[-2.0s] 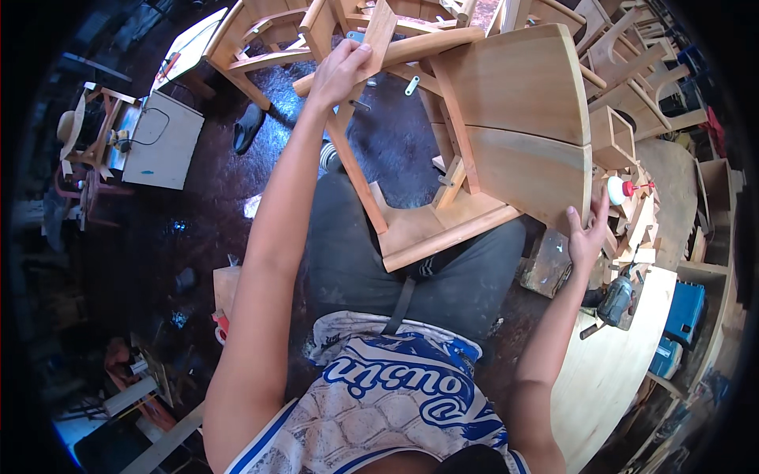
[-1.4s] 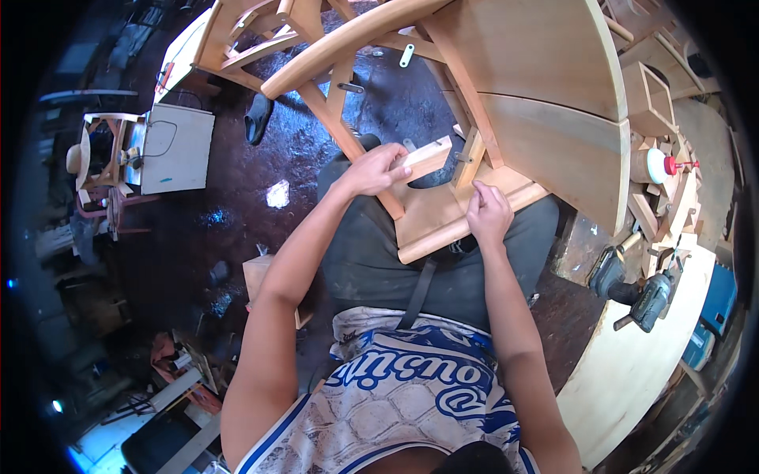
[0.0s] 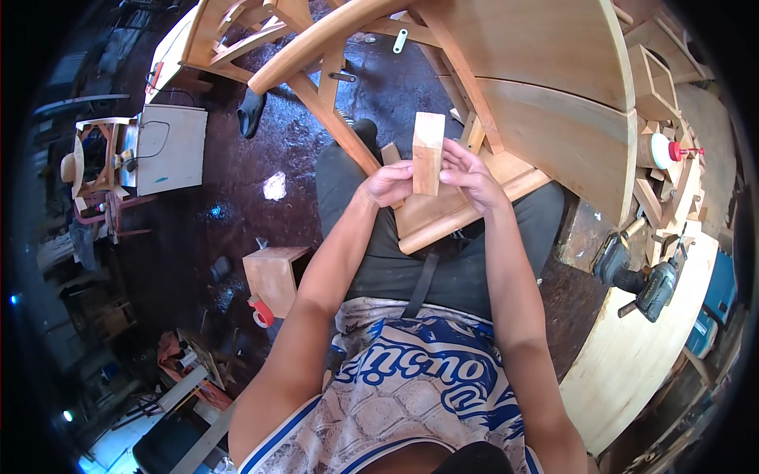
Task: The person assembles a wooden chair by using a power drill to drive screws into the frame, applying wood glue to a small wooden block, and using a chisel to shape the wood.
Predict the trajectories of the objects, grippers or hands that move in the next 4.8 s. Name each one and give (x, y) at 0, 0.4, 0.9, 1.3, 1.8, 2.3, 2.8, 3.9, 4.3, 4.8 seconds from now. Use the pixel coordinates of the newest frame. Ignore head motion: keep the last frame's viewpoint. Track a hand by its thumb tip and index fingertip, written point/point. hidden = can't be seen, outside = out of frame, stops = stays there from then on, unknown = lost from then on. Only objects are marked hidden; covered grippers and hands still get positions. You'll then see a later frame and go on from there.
small angled wooden block with metal tab: (427, 153) (426, 153) (424, 164) (418, 171) (418, 179) (415, 179) (418, 175) (422, 158) (424, 153) (466, 167)
left hand: (409, 164)/(438, 160) (399, 162)/(398, 150) (415, 176)/(418, 160) (402, 178)/(402, 165) (402, 185)/(404, 170) (400, 186)/(404, 169) (399, 179)/(404, 166) (405, 168)/(418, 156) (409, 166)/(423, 151) (450, 190)/(466, 166)
right hand: (442, 174)/(433, 140) (434, 176)/(431, 149) (437, 176)/(428, 134) (486, 174)/(491, 164) (488, 171)/(490, 167) (488, 171)/(489, 170) (491, 170)/(492, 167) (494, 169)/(493, 166) (490, 170)/(491, 169) (574, 251)/(573, 257)

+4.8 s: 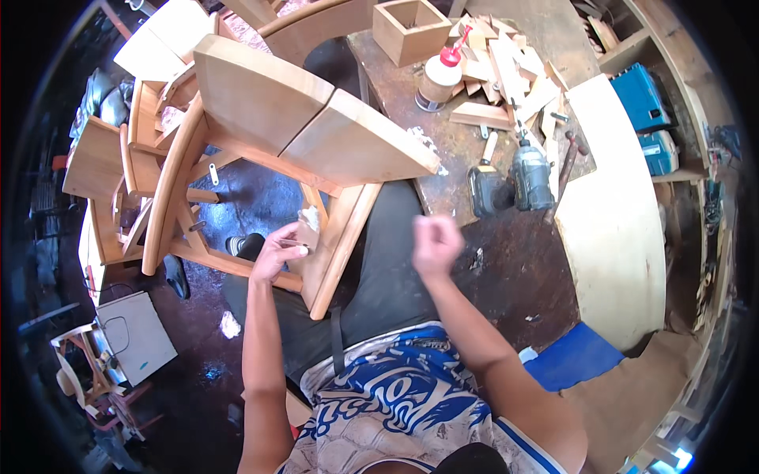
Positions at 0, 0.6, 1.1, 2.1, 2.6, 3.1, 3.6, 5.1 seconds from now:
small angled wooden block with metal tab: (308, 229) (386, 235) (390, 226) (458, 249) (461, 251) (466, 250) (469, 246) (484, 239)
chisel with pale wooden handle: (486, 158) hidden hidden (518, 254) (503, 245) (491, 238) (477, 234) (456, 226)
left hand: (306, 254)/(310, 227) (384, 262)/(382, 232) (389, 251)/(381, 222) (469, 254)/(459, 248) (471, 256)/(460, 248) (475, 254)/(463, 247) (482, 248)/(470, 240) (498, 240)/(485, 236)
right hand: (431, 221)/(435, 225) (481, 153)/(483, 152) (519, 158)/(515, 160) (535, 289)/(531, 281) (531, 271)/(528, 253) (533, 268)/(520, 242) (529, 266)/(508, 238) (515, 248)/(495, 225)

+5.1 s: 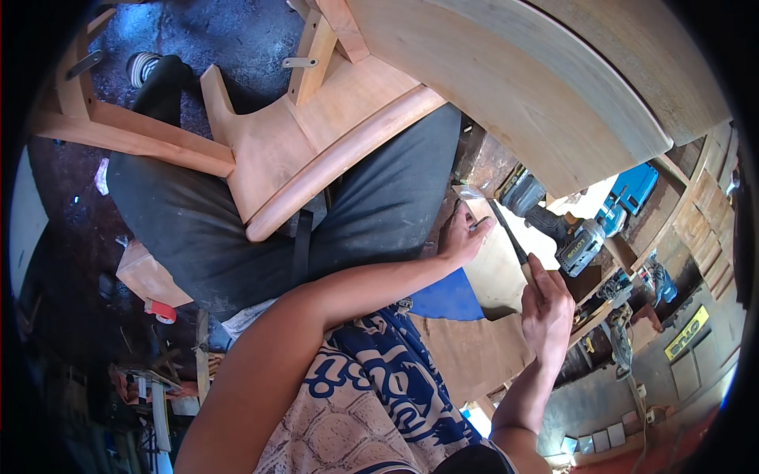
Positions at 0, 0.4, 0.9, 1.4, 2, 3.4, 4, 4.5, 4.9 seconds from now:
chisel with pale wooden handle: (519, 251) (521, 250) (522, 250) (521, 249) (521, 249) (533, 238) (532, 230) stops
right hand: (537, 292)/(535, 258) (538, 291)/(536, 256) (541, 290)/(538, 256) (540, 290)/(536, 256) (541, 289)/(537, 256) (560, 272)/(549, 239) (560, 254)/(553, 231) stops

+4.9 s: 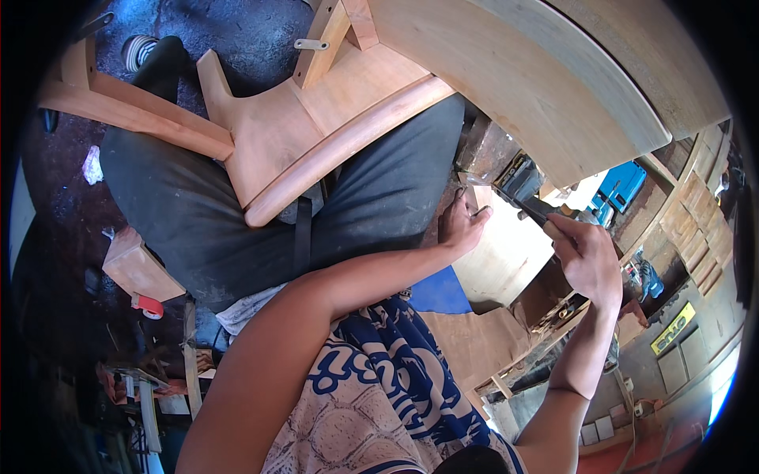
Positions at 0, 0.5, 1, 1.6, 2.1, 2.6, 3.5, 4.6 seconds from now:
chisel with pale wooden handle: (535, 218) (535, 219) (535, 218) (533, 218) (530, 215) (529, 220) (522, 231) (522, 242)
right hand: (560, 236)/(553, 220) (559, 236)/(553, 221) (560, 237)/(553, 222) (560, 237)/(550, 226) (561, 240)/(547, 220) (556, 249)/(544, 229) (539, 268)/(532, 242) (535, 278)/(536, 247)

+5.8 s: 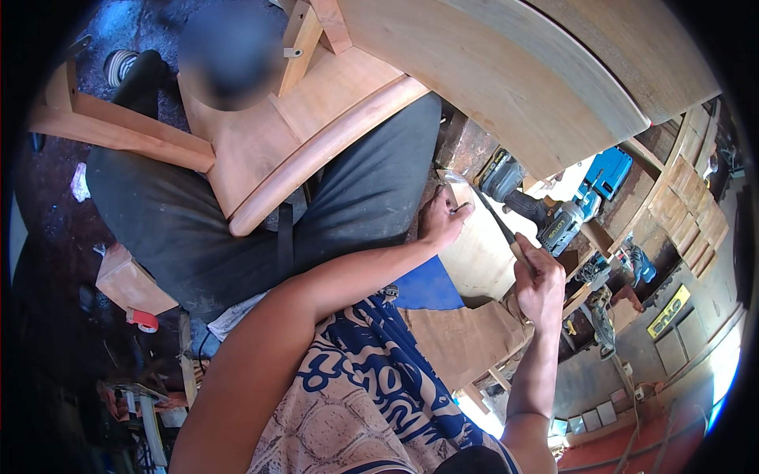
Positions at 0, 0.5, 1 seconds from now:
chisel with pale wooden handle: (506, 231) (506, 231) (513, 216)
right hand: (525, 269)/(521, 238) (525, 268)/(522, 237) (538, 246)/(527, 220)

